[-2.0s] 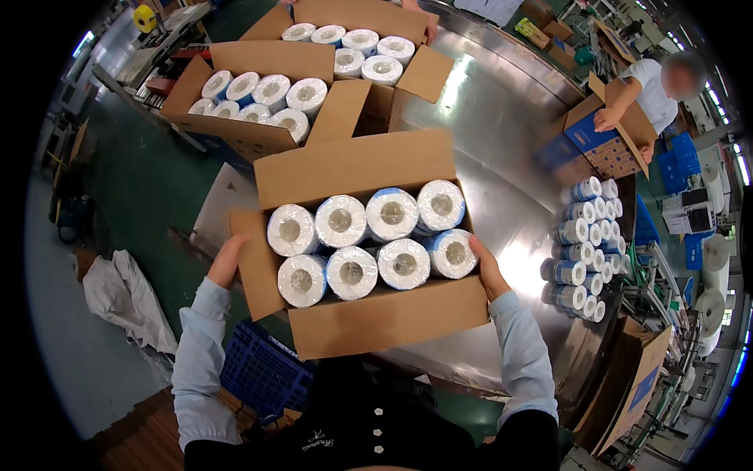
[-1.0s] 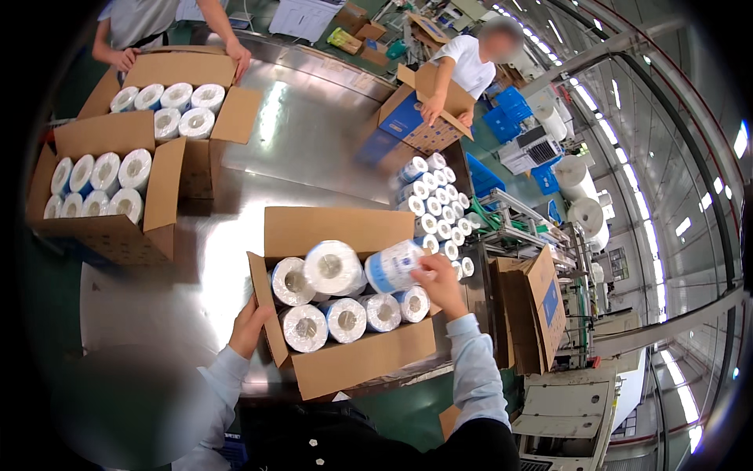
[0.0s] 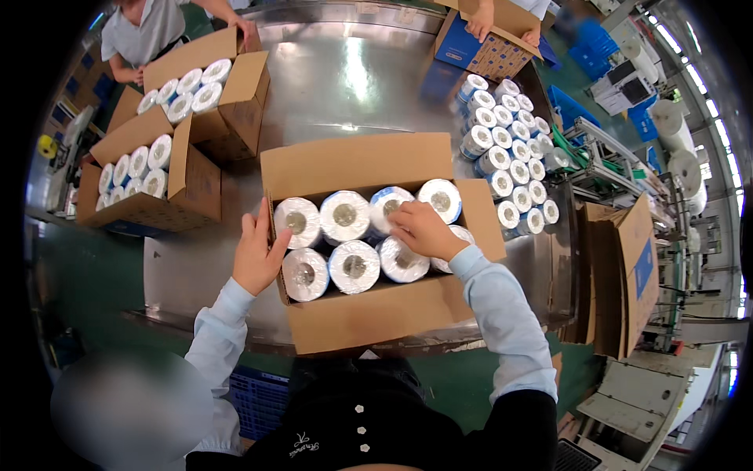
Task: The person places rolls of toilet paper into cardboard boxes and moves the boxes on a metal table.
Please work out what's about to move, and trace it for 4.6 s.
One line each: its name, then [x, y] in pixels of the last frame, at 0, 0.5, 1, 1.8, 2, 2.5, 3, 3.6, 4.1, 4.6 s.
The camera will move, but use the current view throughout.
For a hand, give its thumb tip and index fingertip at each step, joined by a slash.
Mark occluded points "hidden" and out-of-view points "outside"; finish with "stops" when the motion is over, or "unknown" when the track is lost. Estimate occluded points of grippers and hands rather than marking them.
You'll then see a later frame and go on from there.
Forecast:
brown cardboard box with blue print: [371, 241] [354, 236] [382, 234] [341, 219] [322, 191] [320, 196] [338, 250] [366, 245] [366, 245] [367, 232]
wrapped toilet paper roll: hidden hidden hidden hidden hidden hidden [378, 163] [341, 236] [340, 251] [341, 245]
wrapped toilet paper roll: hidden hidden hidden hidden hidden hidden [440, 198] [391, 253] [382, 266] [388, 265]
left hand: [288, 237]/[261, 199] [290, 238]/[273, 197] [259, 211]/[286, 141] [275, 153]/[274, 146] [241, 120]/[247, 135] [233, 184]/[233, 186] [230, 224]/[234, 224] [312, 235]/[330, 207] [321, 266]/[333, 256] [316, 132]/[308, 159]
right hand: [399, 229]/[399, 219] [425, 323]/[415, 276] [428, 284]/[419, 272] [403, 290]/[392, 292] [388, 260]/[376, 254] [398, 194]/[398, 190] [377, 168]/[393, 144] [392, 237]/[407, 208] [384, 285]/[386, 269] [420, 303]/[440, 274]

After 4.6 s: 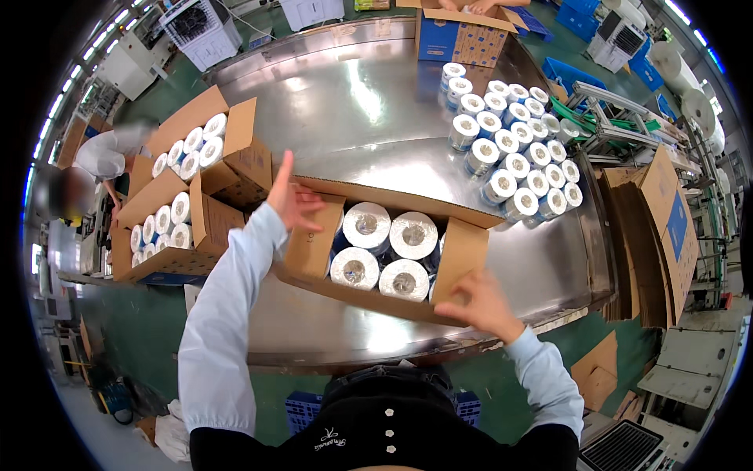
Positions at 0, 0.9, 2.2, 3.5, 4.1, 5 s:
brown cardboard box with blue print: [382, 251] [227, 307] [210, 307] stops
brown cardboard box with blue print: [671, 230] hidden [696, 246] [578, 289] [562, 285] [552, 287]
left hand: [310, 167]/[313, 192] [223, 314]/[206, 300] [419, 309]/[419, 285] [505, 287]/[503, 292] [501, 246]/[487, 232] [488, 342]/[482, 317]
right hand: [439, 315]/[458, 282] [271, 295]/[275, 265] [659, 265]/[661, 259] [573, 302]/[583, 275] [588, 294]/[590, 285] [588, 226]/[584, 216]

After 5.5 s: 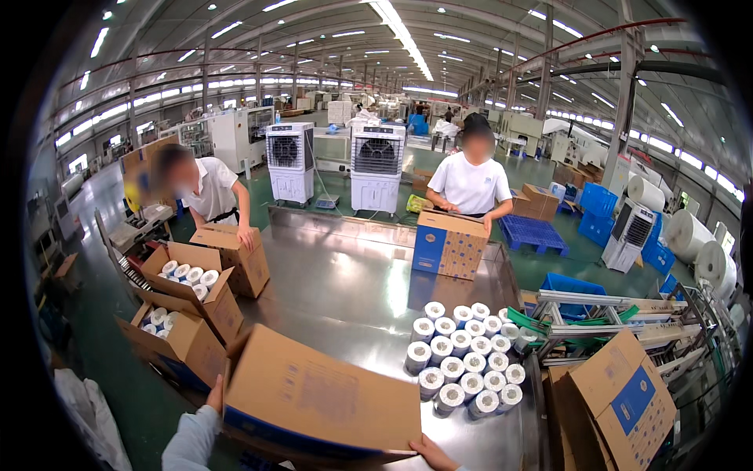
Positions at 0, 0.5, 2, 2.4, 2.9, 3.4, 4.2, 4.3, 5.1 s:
brown cardboard box with blue print: [320, 394] [467, 427] [421, 422] [425, 427] [408, 425] stops
pair of wrapped toilet paper rolls: hidden hidden hidden hidden [438, 386] [440, 388] [365, 412] [353, 414] [358, 434]
pair of wrapped toilet paper rolls: hidden hidden hidden hidden [492, 386] [488, 401] [448, 419] [445, 427] [446, 442]
left hand: [224, 384]/[229, 384] [352, 388]/[345, 381] [429, 378]/[413, 376] [438, 377]/[418, 375] [424, 395]/[428, 391] [444, 393]/[442, 387] [355, 418]/[357, 408] [354, 424]/[356, 413] [397, 398]/[397, 398]
right hand: [410, 443]/[410, 426] [369, 453]/[380, 445] outside outside/[427, 466] [485, 396]/[482, 391] [486, 410]/[484, 403] [440, 429]/[442, 421] [439, 433]/[442, 426] [434, 392]/[430, 389]

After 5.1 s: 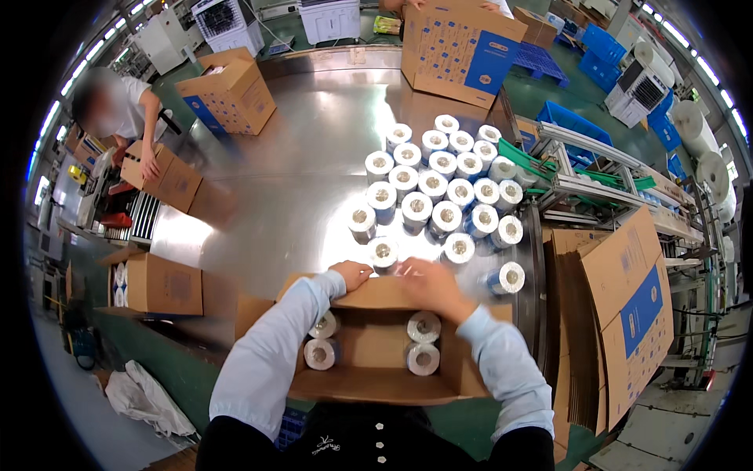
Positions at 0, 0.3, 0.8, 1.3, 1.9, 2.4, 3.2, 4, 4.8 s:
pair of wrapped toilet paper rolls: [373, 238] [385, 228] [386, 215] [371, 334] [357, 327] stops
pair of wrapped toilet paper rolls: [453, 233] [457, 237] [455, 230] [431, 334] [387, 335] [392, 327] stops
pair of wrapped toilet paper rolls: hidden hidden hidden hidden [397, 214] [397, 207] [396, 170] [316, 324] [310, 316]
pair of wrapped toilet paper rolls: hidden hidden hidden hidden [491, 244] [496, 216] [512, 223] [430, 329] [430, 329]
pair of wrapped toilet paper rolls: hidden hidden hidden hidden hidden hidden hidden [464, 205] [449, 191]
left hand: [367, 274]/[369, 272] [380, 254]/[384, 232] [369, 221]/[362, 213] [356, 338]/[356, 325] [352, 267]/[353, 249] [405, 221]/[407, 205] [380, 178]/[368, 166] [309, 344]/[320, 326] [343, 305]/[355, 285]
right hand: [402, 279]/[398, 273] [453, 246]/[449, 243] [467, 243]/[458, 228] [463, 362]/[449, 352] [388, 348]/[387, 338] [484, 228]/[486, 212] [531, 230]/[529, 220] [423, 294]/[415, 285] [462, 213]/[456, 196]

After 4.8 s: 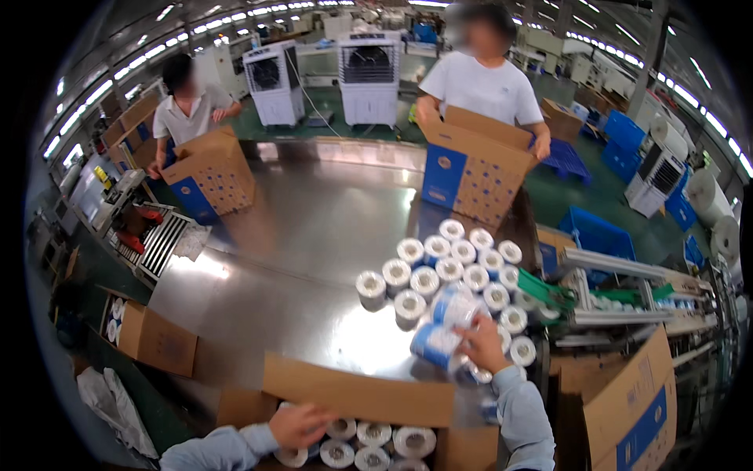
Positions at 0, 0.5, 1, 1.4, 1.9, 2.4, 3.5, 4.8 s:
pair of wrapped toilet paper rolls: [447, 326] [406, 460] [322, 461] [337, 447] [324, 440] [325, 444] [325, 444] hidden
pair of wrapped toilet paper rolls: hidden [552, 401] [511, 363] [507, 370] outside [367, 449] stops
pair of wrapped toilet paper rolls: hidden hidden hidden hidden hidden [447, 352] [406, 310] [276, 427]
pair of wrapped toilet paper rolls: hidden hidden [464, 369] [464, 369] [464, 369] [464, 369] [460, 375] [416, 451]
left hand: [322, 431]/[336, 415] outside/[341, 429] [304, 454]/[311, 440] [320, 461]/[330, 447] [325, 452]/[331, 442] [352, 421]/[360, 406] [389, 306]/[383, 299] [446, 355]/[448, 332]
right hand: [459, 348]/[454, 330] [415, 468]/[414, 460] [509, 360]/[507, 346] [507, 381]/[505, 365] outside [366, 457]/[360, 442] [472, 378]/[477, 371] [500, 357]/[503, 346]

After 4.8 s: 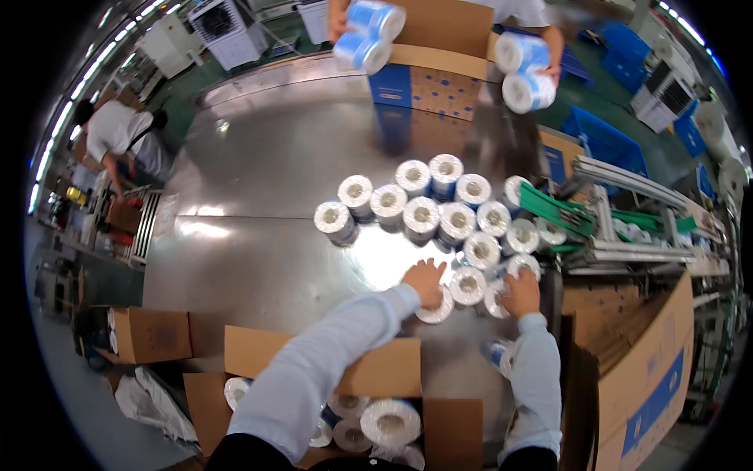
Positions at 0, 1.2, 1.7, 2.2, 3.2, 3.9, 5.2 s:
brown cardboard box with blue print: [335, 406] [335, 406] [335, 406] [304, 435] [91, 296] stops
brown cardboard box with blue print: [647, 394] [647, 394] [647, 394] [647, 394] [647, 394] [623, 424] [328, 444]
pair of wrapped toilet paper rolls: [438, 297] [364, 236] [290, 437] [284, 430] hidden hidden hidden
pair of wrapped toilet paper rolls: [512, 283] [480, 320] [347, 467] [345, 424] hidden hidden hidden
left hand: [437, 297]/[440, 266] [343, 264]/[348, 236] [285, 455]/[291, 449] outside/[288, 457] [258, 430]/[241, 406] [311, 449]/[306, 425] [265, 449]/[259, 445]
right hand: [505, 294]/[508, 281] [469, 327]/[478, 312] outside [395, 428]/[408, 408] [248, 374]/[234, 359] outside outside

